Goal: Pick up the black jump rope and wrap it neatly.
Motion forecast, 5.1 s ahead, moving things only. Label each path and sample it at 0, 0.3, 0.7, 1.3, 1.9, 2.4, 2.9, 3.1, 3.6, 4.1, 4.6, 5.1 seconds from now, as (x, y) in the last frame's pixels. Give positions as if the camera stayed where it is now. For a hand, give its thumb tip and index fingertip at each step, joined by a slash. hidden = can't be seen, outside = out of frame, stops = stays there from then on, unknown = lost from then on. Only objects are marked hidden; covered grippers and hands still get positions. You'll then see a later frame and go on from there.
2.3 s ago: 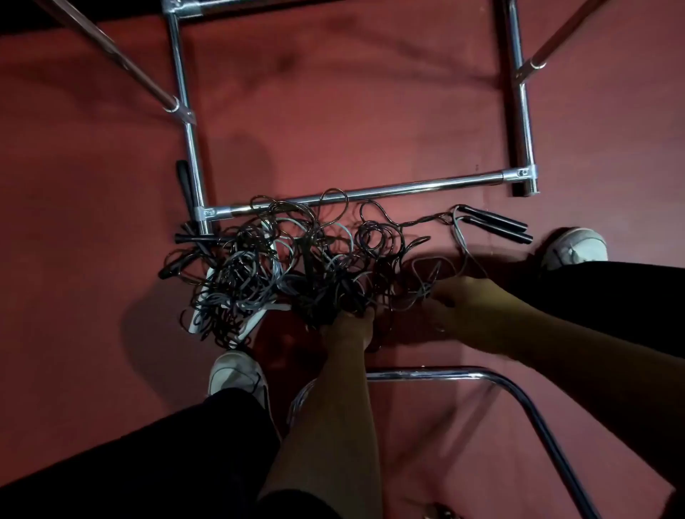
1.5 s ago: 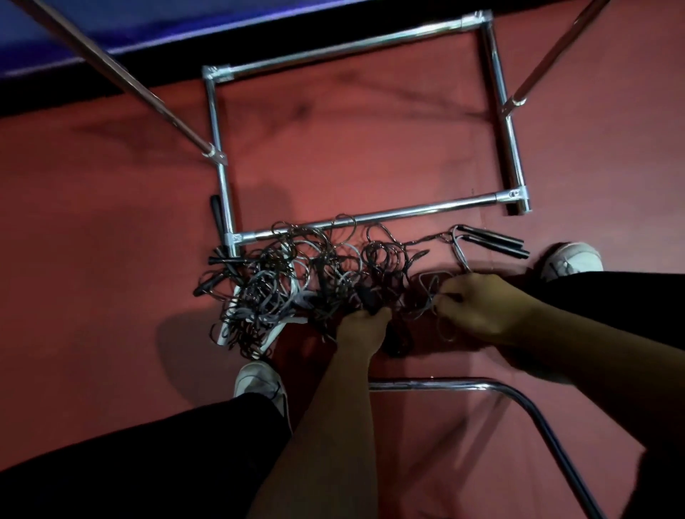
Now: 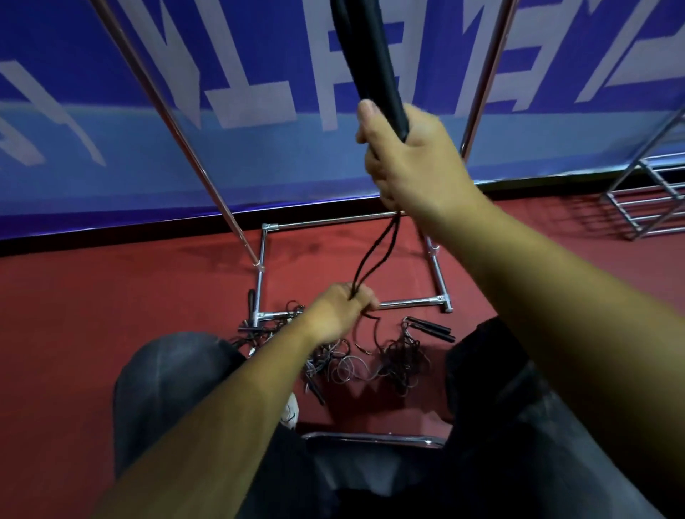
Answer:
black jump rope with thick handles: (383, 91) (421, 179) (440, 228) (382, 265) (372, 254) (371, 261) (370, 255) (368, 242) (341, 227) (345, 212) (338, 216) (343, 212)
left hand: (370, 291)/(377, 309) (311, 290)/(308, 308) (323, 281)/(315, 291) (358, 223)/(366, 248) (353, 215)/(351, 244) (368, 228)/(356, 249) (361, 217)/(348, 254) (344, 215)/(348, 248) (319, 190)/(316, 230) (323, 190)/(329, 221) (323, 196)/(326, 223) (334, 204)/(340, 227)
right hand: (365, 107)/(369, 143) (423, 200)/(442, 210) (446, 246)/(464, 251) (398, 262)/(401, 255) (390, 263)/(397, 255) (379, 281)/(394, 282) (385, 260)/(396, 254) (379, 249)/(387, 233) (404, 225)/(399, 237) (402, 195)/(416, 216) (393, 203)/(413, 227) (397, 196)/(381, 219)

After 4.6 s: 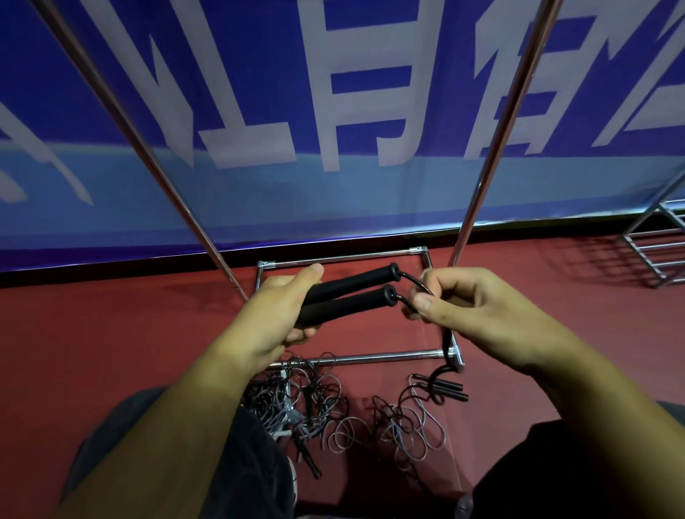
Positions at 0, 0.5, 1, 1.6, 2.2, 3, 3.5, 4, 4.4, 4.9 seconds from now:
black jump rope with thick handles: (337, 299) (344, 289) (380, 291) (356, 277) (328, 257) (329, 258) (391, 282) (397, 304) (377, 295) (377, 311)
left hand: (320, 266)/(322, 299) (332, 275)/(340, 304) (345, 270)/(370, 298) (341, 265)/(368, 294) (310, 255)/(335, 278) (308, 253)/(336, 276) (357, 263)/(384, 306) (377, 273)/(376, 326) (352, 262)/(356, 324) (369, 276)/(337, 322)
right hand: (408, 294)/(432, 321) (410, 276)/(390, 301) (364, 314)/(367, 331) (385, 312)/(363, 317) (390, 284)/(381, 291) (399, 268)/(388, 295) (384, 286)/(375, 332) (370, 326)/(363, 346) (357, 325)/(356, 362) (347, 355)/(379, 368)

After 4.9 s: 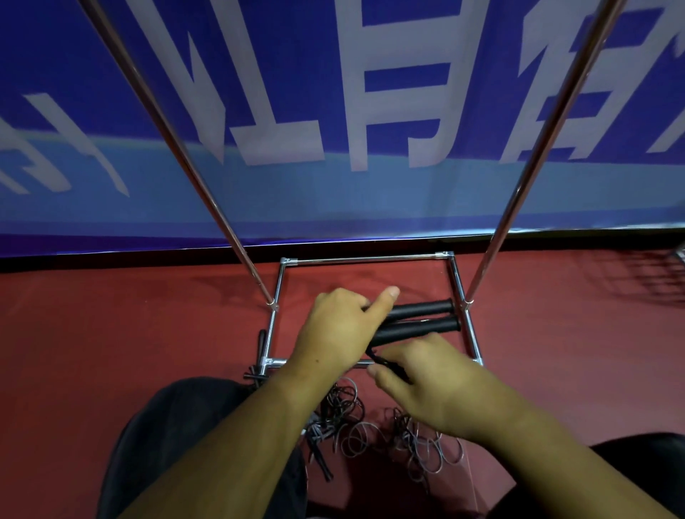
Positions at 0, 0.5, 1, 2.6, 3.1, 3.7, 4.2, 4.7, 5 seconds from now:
black jump rope with thick handles: (401, 323) (403, 381) (392, 362) hidden (415, 330) (395, 332) (406, 383) (428, 370) (434, 366)
left hand: (395, 285)/(359, 331) (394, 328)/(364, 358) (381, 289)/(365, 337) unknown
right hand: (367, 367)/(401, 385) (382, 362)/(400, 355) (375, 336)/(392, 346) unknown

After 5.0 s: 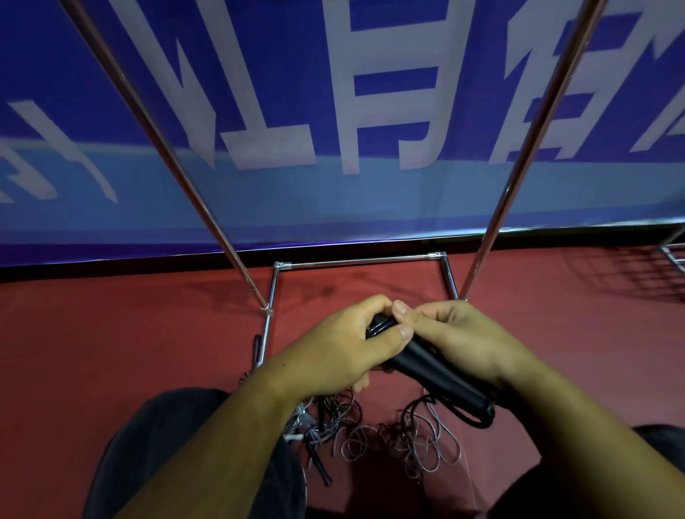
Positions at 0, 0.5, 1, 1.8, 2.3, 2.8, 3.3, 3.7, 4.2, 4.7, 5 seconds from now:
black jump rope with thick handles: (430, 367) (422, 331) (406, 306) (430, 307) (432, 316) (439, 322) (432, 320) (433, 321) (447, 305) (452, 298) (453, 300)
left hand: (408, 326)/(404, 331) (384, 294)/(401, 308) (369, 278)/(382, 284) (416, 326)/(416, 295) (424, 334)/(403, 260) (416, 330)/(426, 304) (376, 266)/(409, 271) (355, 266)/(417, 307) (443, 330)/(428, 284) (428, 311)/(423, 265) (426, 315)/(423, 281)
right hand: (393, 305)/(404, 347) (400, 289)/(393, 326) (391, 317)/(385, 347) (421, 270)/(433, 345) (407, 300)/(386, 332) (397, 304)/(377, 335) (401, 304)/(395, 340) (386, 312)/(383, 335) (413, 291)/(392, 319) (419, 285)/(393, 315) (413, 286)/(395, 309)

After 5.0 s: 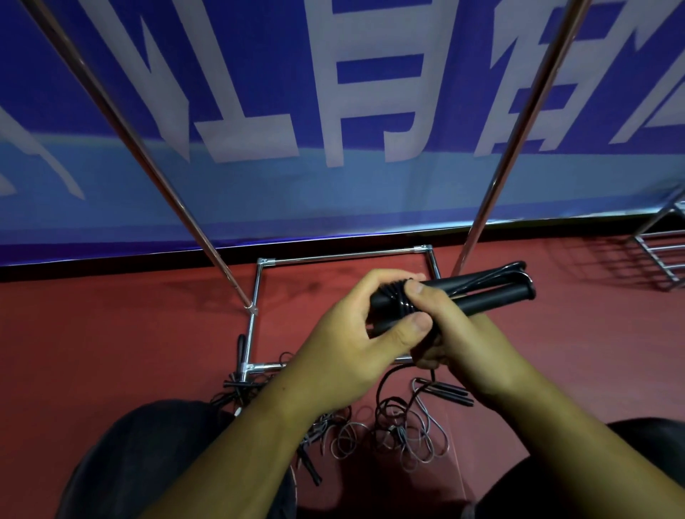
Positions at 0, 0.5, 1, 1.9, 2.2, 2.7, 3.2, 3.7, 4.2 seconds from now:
black jump rope with thick handles: (447, 300) (441, 304) (398, 258) (386, 338) (384, 341) (416, 368) (419, 352) (404, 315) (398, 303)
left hand: (420, 316)/(415, 280) (428, 336)/(417, 286) (390, 285)/(378, 250) (387, 361)/(387, 321) (401, 377)/(389, 326) (397, 376)/(403, 340) (388, 370)/(393, 311) (388, 325)/(400, 298) (390, 319)/(382, 290)
right hand: (406, 286)/(387, 310) (405, 292)/(381, 324) (398, 281)/(383, 315) (382, 339)/(410, 364) (381, 328)/(412, 359) (383, 320)/(423, 350) (395, 306)/(396, 321) (387, 308)/(386, 315) (382, 314)/(375, 326)

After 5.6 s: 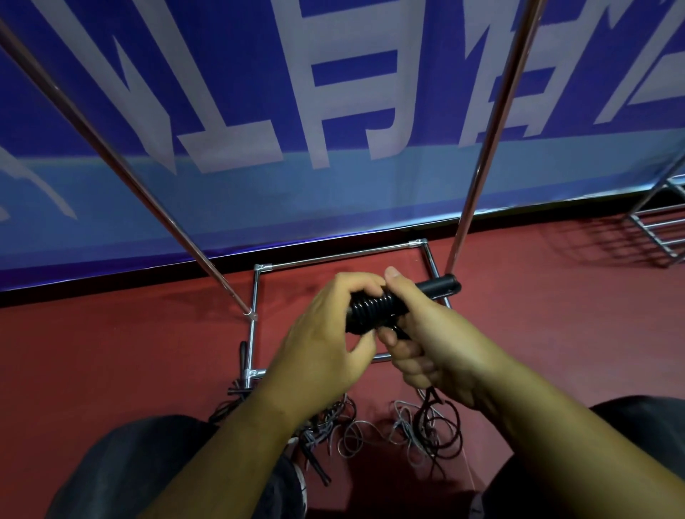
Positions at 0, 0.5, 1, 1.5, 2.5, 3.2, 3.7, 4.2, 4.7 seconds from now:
black jump rope with thick handles: (398, 303) (381, 286) (376, 300) (373, 312) (368, 285) (376, 291) (386, 289) (382, 293) (370, 289)
left hand: (373, 332)/(381, 289) (373, 315)/(371, 269) (363, 301)/(365, 283) (294, 257)/(353, 261) (361, 298)/(362, 282) (372, 316)/(367, 284) (390, 317)/(378, 257) (389, 331)/(367, 278) (383, 322)/(364, 274)
right hand: (384, 267)/(394, 335) (373, 286)/(385, 335) (364, 307)/(376, 332) (344, 323)/(362, 355) (372, 296)/(363, 308) (374, 297)/(378, 344) (384, 271)/(389, 313) (376, 279)/(383, 335) (384, 275)/(394, 342)

